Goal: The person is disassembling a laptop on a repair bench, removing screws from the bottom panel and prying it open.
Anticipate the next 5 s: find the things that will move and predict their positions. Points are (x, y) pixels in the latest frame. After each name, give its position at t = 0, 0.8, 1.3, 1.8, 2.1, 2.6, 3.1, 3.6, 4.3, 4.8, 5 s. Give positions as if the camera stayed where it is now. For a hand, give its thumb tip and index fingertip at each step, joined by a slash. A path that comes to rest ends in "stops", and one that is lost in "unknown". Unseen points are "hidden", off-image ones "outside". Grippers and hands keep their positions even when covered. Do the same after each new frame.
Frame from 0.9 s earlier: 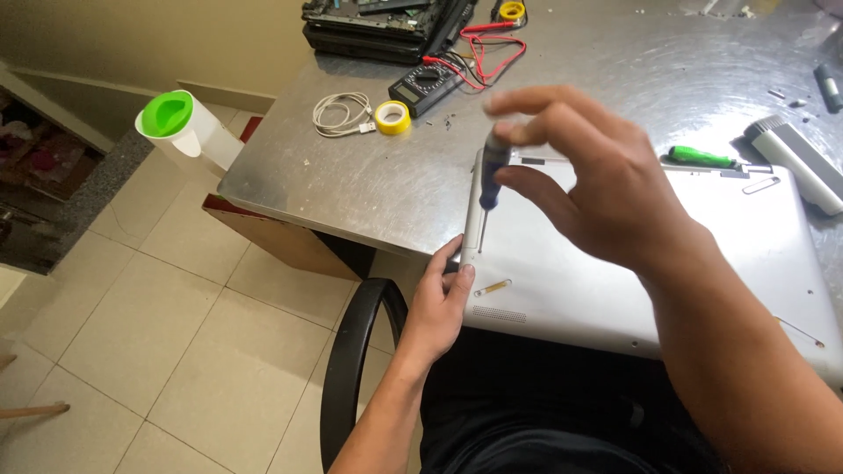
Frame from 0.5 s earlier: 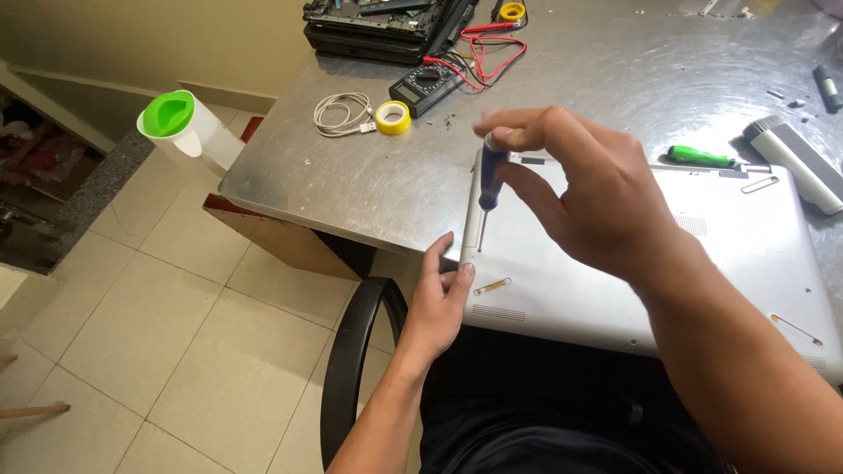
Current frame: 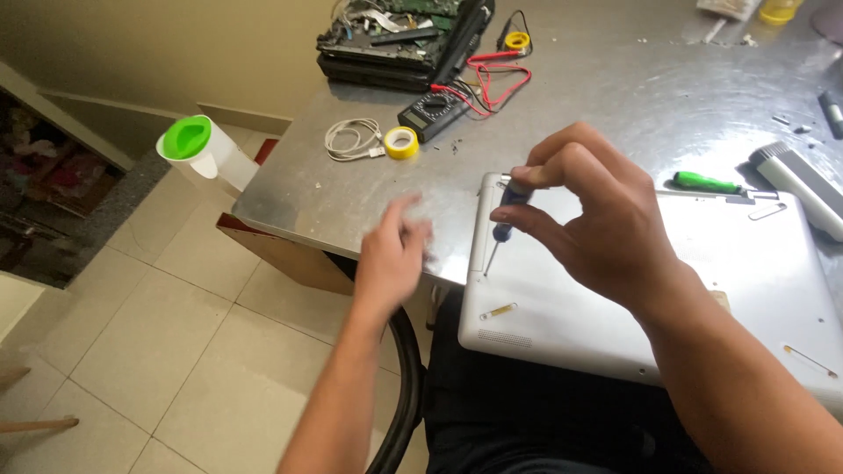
blue-handled screwdriver: (506, 220) (499, 195) (620, 166) (755, 209) outside outside outside outside outside outside outside
tiny laptop screw: hidden hidden hidden (534, 211) (618, 219) (781, 256) outside stops
left hand: (425, 221)/(423, 196) (415, 141)/(447, 128) (465, 201)/(453, 178) (525, 214)/(520, 205) (611, 229)/(596, 216) (771, 260)/(806, 251) (829, 311)/outside (837, 312)/outside (840, 308)/outside (835, 306)/outside (838, 305)/outside
right hand: (496, 206)/(531, 183) (493, 190)/(522, 167) (704, 139)/(687, 116) outside outside outside outside outside outside outside outside

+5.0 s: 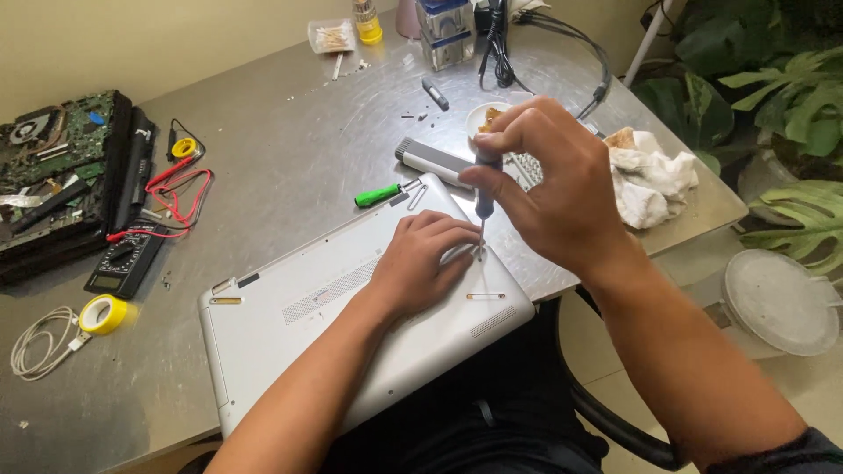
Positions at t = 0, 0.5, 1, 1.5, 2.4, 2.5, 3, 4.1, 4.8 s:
left hand: (471, 256)/(481, 245) (472, 257)/(479, 250) (482, 229)/(471, 184) (500, 209)/(481, 189) (484, 206)/(492, 193) (501, 235)/(481, 189) (484, 209)/(483, 195) (495, 199)/(495, 191) (494, 231)/(480, 177)
right hand: (462, 170)/(492, 151) (484, 160)/(474, 151) (464, 171)/(502, 160) (480, 186)/(492, 159) (474, 165)/(503, 154) (454, 174)/(506, 157) (472, 164)/(479, 152) (491, 158)/(469, 135) (464, 163)/(502, 132)

